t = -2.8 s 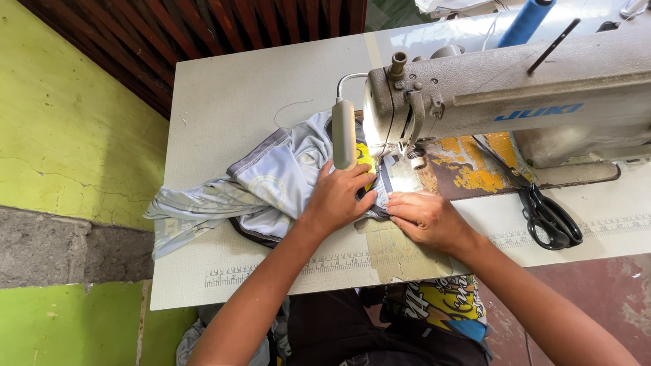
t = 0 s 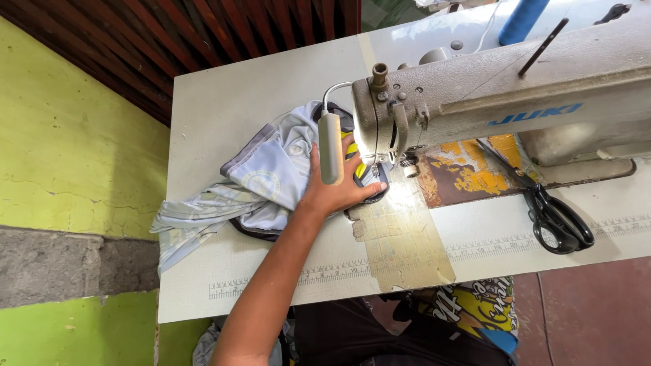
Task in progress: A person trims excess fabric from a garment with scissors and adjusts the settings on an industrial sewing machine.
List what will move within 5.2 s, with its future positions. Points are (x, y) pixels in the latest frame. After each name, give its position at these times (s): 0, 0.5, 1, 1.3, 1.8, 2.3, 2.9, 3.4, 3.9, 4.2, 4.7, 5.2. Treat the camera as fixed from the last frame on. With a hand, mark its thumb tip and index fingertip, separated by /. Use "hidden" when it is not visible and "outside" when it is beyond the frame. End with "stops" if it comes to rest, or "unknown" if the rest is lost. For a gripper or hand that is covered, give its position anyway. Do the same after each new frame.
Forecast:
light blue garment with dark trim: (277, 175) (253, 162) (264, 213) (258, 221) (257, 210) stops
black-handled scissors: (541, 201) (541, 201) (541, 201) (532, 200) (539, 219) (527, 251) (422, 218) (416, 215) (419, 212) (422, 213) (426, 251) (433, 250)
left hand: (384, 187)/(360, 162) (359, 160)/(338, 126) (371, 232)/(346, 178) (347, 212)/(340, 183) (353, 200)/(350, 169) (354, 191)/(352, 188) (350, 174)/(346, 159) (350, 172)/(347, 161) (353, 170)/(342, 156) (354, 170)/(350, 153) (353, 213)/(347, 214) (348, 205)/(340, 210)

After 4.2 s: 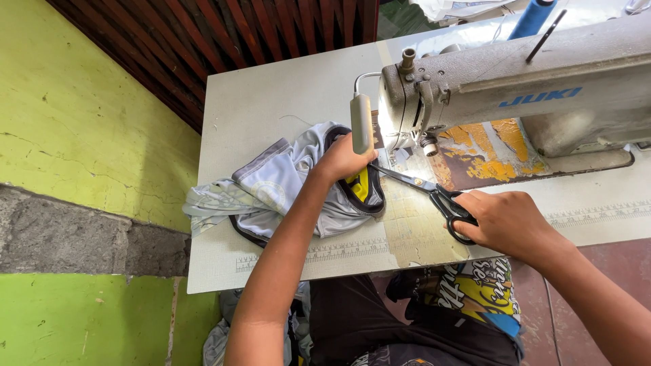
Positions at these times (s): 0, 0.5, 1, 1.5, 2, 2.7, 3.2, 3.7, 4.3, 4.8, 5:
black-handled scissors: (438, 193) (443, 228) (450, 225) (450, 209) (442, 203) (451, 237) (426, 242) (426, 233) (441, 241) (419, 248) (414, 246)
left hand: (377, 152)/(371, 140) (375, 192)/(369, 193) (371, 184)/(364, 188) (369, 177)/(364, 182) (370, 180)/(368, 184) (360, 182)/(376, 167) (359, 192)/(355, 186) (358, 191)/(355, 186) (391, 199)/(371, 205) (360, 189)/(361, 194) (361, 191)/(362, 193)
right hand: (456, 223)/(462, 205) (472, 269)/(482, 248) (479, 264)/(486, 242) (482, 247)/(485, 223) (473, 241)/(486, 220) (465, 273)/(482, 274) (435, 273)/(458, 278) (443, 274)/(453, 254) (449, 280)/(468, 283) (426, 298)/(442, 275) (418, 298)/(438, 274)

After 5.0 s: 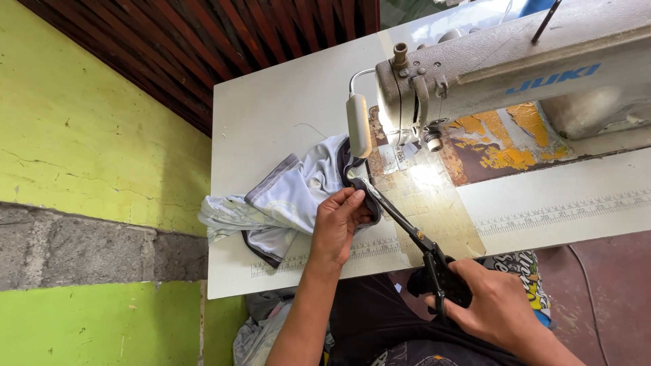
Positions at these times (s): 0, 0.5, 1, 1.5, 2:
light blue garment with dark trim: (293, 197) (293, 196) (293, 195) (298, 196) (313, 213)
black-handled scissors: (425, 246) (419, 243) (417, 243) (452, 252) (427, 267)
left hand: (364, 194)/(365, 196) (367, 193)/(367, 194) (368, 195)/(369, 195) (368, 194)/(371, 205) (329, 170)/(334, 172)
right hand: (432, 299)/(451, 274) (425, 294)/(443, 270) (422, 294)/(439, 277) (458, 296)/(464, 294) (438, 303)/(455, 311)

